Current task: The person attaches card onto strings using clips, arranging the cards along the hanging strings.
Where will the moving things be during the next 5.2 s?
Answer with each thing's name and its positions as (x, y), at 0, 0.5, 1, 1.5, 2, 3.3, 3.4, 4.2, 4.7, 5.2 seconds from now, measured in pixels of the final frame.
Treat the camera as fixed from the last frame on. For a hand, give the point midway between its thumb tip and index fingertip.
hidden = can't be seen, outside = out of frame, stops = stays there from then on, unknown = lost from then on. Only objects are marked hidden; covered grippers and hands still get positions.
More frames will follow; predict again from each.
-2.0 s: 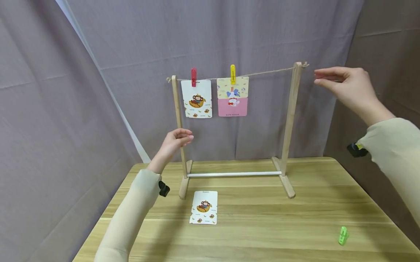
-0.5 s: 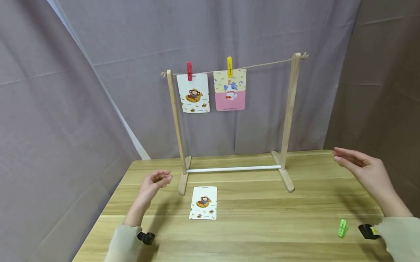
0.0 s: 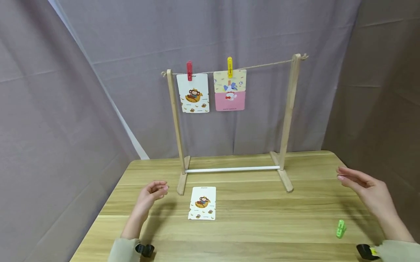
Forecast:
left hand: (175, 185) (172, 193) (177, 197) (182, 196) (191, 189) (205, 187) (206, 187) (208, 192) stops
right hand: (345, 172) (345, 182) (343, 184) (341, 185) (342, 186) stops

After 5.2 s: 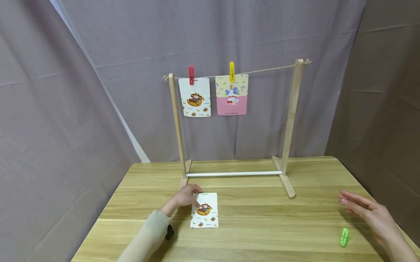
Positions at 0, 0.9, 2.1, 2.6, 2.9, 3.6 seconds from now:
right hand: (347, 196) (346, 196) (344, 197) (345, 198) (344, 198) (354, 206)

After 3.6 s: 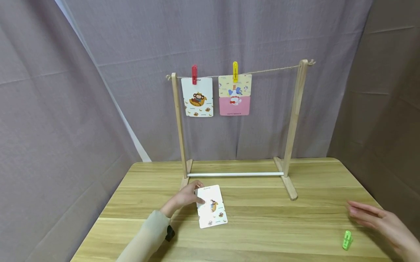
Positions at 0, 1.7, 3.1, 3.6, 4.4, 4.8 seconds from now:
green clothespin: (347, 239) (347, 239) hidden (346, 240) (343, 225) (341, 224)
right hand: (357, 208) (347, 226) unknown

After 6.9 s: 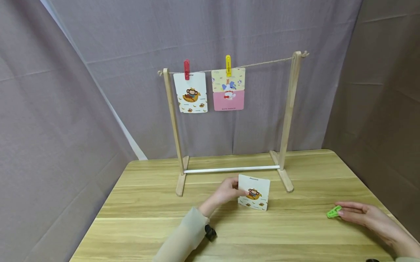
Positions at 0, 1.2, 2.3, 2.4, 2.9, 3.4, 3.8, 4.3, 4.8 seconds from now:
white monkey card: (253, 193) (262, 157) (268, 118) (269, 115) (271, 102) (271, 96) (270, 90) stops
left hand: (255, 189) (264, 157) (270, 118) (271, 115) (272, 103) (272, 96) (272, 91) (272, 88) (271, 87)

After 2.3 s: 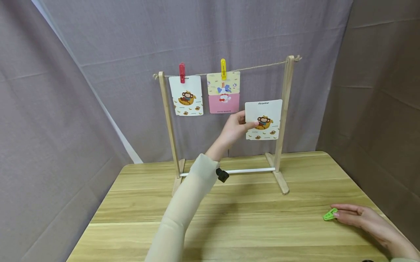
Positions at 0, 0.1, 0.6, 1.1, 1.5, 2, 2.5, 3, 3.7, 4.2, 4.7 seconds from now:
white monkey card: (263, 121) (264, 118) (265, 105) (265, 99) (264, 93) (265, 92) (264, 90) stops
green clothespin: (331, 214) (330, 214) (331, 215) (331, 215) (331, 216) (330, 215) (330, 215) (331, 215) (332, 213) (334, 206) (336, 191)
left hand: (265, 120) (265, 117) (267, 106) (267, 99) (266, 94) (266, 91) stops
right hand: (339, 209) (339, 209) (340, 209) (340, 209) (340, 210) (339, 210) (339, 211) (339, 211) (341, 208) (342, 201) (344, 185)

